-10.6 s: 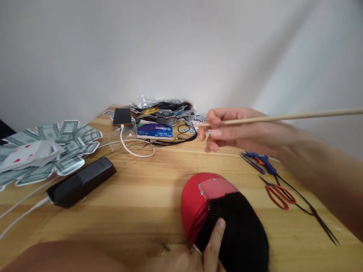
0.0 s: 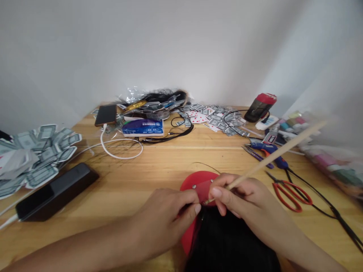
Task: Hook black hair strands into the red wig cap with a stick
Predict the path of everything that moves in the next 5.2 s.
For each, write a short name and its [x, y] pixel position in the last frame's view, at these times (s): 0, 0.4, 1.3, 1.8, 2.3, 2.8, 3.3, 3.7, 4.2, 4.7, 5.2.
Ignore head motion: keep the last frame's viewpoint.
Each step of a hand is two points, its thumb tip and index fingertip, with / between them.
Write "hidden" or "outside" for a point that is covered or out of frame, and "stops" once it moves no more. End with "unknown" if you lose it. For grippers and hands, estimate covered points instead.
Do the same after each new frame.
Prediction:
long wooden stick: [268, 160] [262, 159] [255, 161] [257, 165] [261, 164] [260, 156] [258, 159] [264, 160] [262, 158] [267, 164] [266, 163]
left hand: [198, 204]/[198, 220] [193, 213]/[196, 215] [186, 228]/[195, 236] [184, 211]/[198, 222] [184, 213]/[191, 231] [190, 230]/[188, 243] [187, 221]/[204, 220] [187, 221]/[203, 223] [186, 221]/[202, 222] [168, 188]/[178, 196] [168, 191]/[178, 203]
right hand: [206, 186]/[221, 216] [207, 182]/[220, 213] [211, 177]/[218, 203] [211, 183]/[217, 208] [208, 183]/[217, 211] [210, 178]/[220, 206] [212, 179]/[218, 206] [210, 181]/[217, 208] [210, 180]/[218, 208] [207, 184]/[215, 211] [207, 186]/[213, 214]

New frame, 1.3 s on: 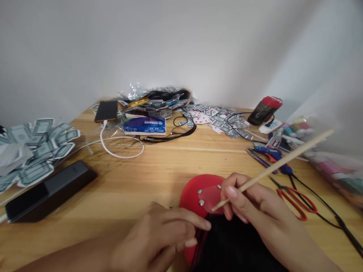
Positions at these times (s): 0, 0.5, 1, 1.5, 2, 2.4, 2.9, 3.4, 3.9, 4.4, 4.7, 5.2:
long wooden stick: [272, 169] [275, 174] [279, 172] [278, 164] [276, 167] [283, 168] [281, 167] [286, 173] [285, 172] [273, 168] [269, 166] [280, 163]
thin bunch of black hair strands: hidden hidden hidden hidden hidden hidden hidden [180, 201] [179, 207] [182, 206] [185, 209] [184, 209]
left hand: [193, 239]/[203, 248] [190, 219]/[204, 232] [192, 223]/[198, 243] [199, 243]/[195, 256] [195, 233]/[213, 232] [195, 233]/[213, 234] [194, 232]/[211, 233] [173, 193]/[185, 203] [173, 197]/[184, 211] [180, 199]/[186, 214] [184, 202]/[188, 218] [187, 199]/[187, 215]
right hand: [222, 184]/[228, 213] [221, 191]/[227, 218] [218, 190]/[227, 221] [220, 185]/[230, 216] [222, 186]/[229, 216] [220, 188]/[227, 218] [221, 187]/[228, 218] [217, 191]/[225, 222] [217, 193]/[223, 225] [218, 191]/[227, 221] [218, 192]/[224, 214] [221, 187]/[228, 209]

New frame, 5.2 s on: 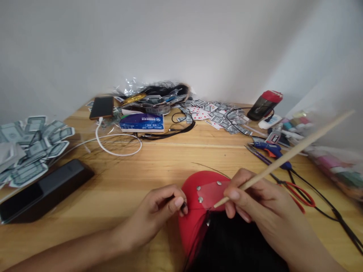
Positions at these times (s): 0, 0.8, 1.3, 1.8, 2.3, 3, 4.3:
long wooden stick: [284, 158] hidden [297, 251] [230, 235] [246, 164] [234, 148] [247, 141]
thin bunch of black hair strands: [183, 206] [150, 155] [151, 154] [148, 151] [198, 131] [192, 141] [187, 128]
left hand: [186, 196]/[186, 212] [154, 150]/[154, 151] [154, 151]/[154, 159] [150, 146]/[153, 154] [199, 131]/[205, 136] [193, 145]/[197, 138] [180, 117]/[165, 128]
right hand: [221, 184]/[228, 207] [218, 135]/[211, 158] [208, 210]/[210, 208] [211, 227]/[203, 219] [198, 132]/[195, 139] [193, 139]/[191, 149] [207, 130]/[207, 138]

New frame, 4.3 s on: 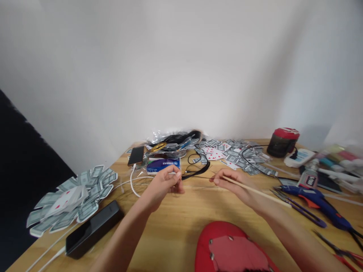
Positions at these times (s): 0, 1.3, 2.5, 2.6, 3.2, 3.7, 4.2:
long wooden stick: [252, 190] [252, 179] [243, 219] [240, 216] [255, 186] [253, 214] [274, 195]
thin bunch of black hair strands: [196, 177] [196, 173] [201, 188] [200, 187] [141, 155] [203, 183] [208, 180]
left hand: [188, 172]/[179, 177] [179, 170]/[178, 179] [196, 189]/[196, 200] [195, 188]/[193, 198] [140, 152]/[143, 153] [205, 181]/[203, 191] [204, 182]/[203, 194]
right hand: [213, 178]/[216, 184] [219, 173]/[221, 179] [215, 183]/[214, 190] [215, 181]/[214, 189] [217, 174]/[218, 181] [205, 184]/[206, 191] [222, 169]/[222, 173]

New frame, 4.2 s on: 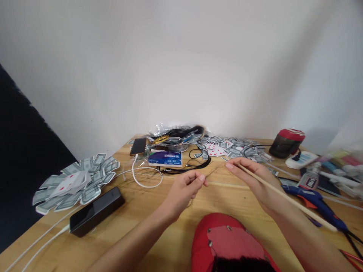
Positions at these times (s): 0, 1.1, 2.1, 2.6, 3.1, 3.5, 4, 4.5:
long wooden stick: [277, 190] [264, 222] [259, 183] [248, 242] [261, 206] [256, 188] [252, 233] [267, 245]
thin bunch of black hair strands: [211, 172] [204, 186] [160, 186] [189, 200] [182, 179] [126, 131] [208, 178] [209, 192]
left hand: [207, 173]/[204, 185] [198, 183]/[199, 194] [166, 148]/[167, 158] [184, 163]/[184, 171] [154, 146]/[158, 149] [128, 136]/[130, 139] [207, 176]/[207, 185] [211, 189]/[208, 205]
right hand: [225, 163]/[225, 167] [215, 184]/[216, 190] [232, 164]/[233, 169] [190, 222]/[185, 207] [212, 191]/[214, 197] [232, 175]/[234, 181] [216, 186]/[214, 194] [215, 187]/[215, 196]

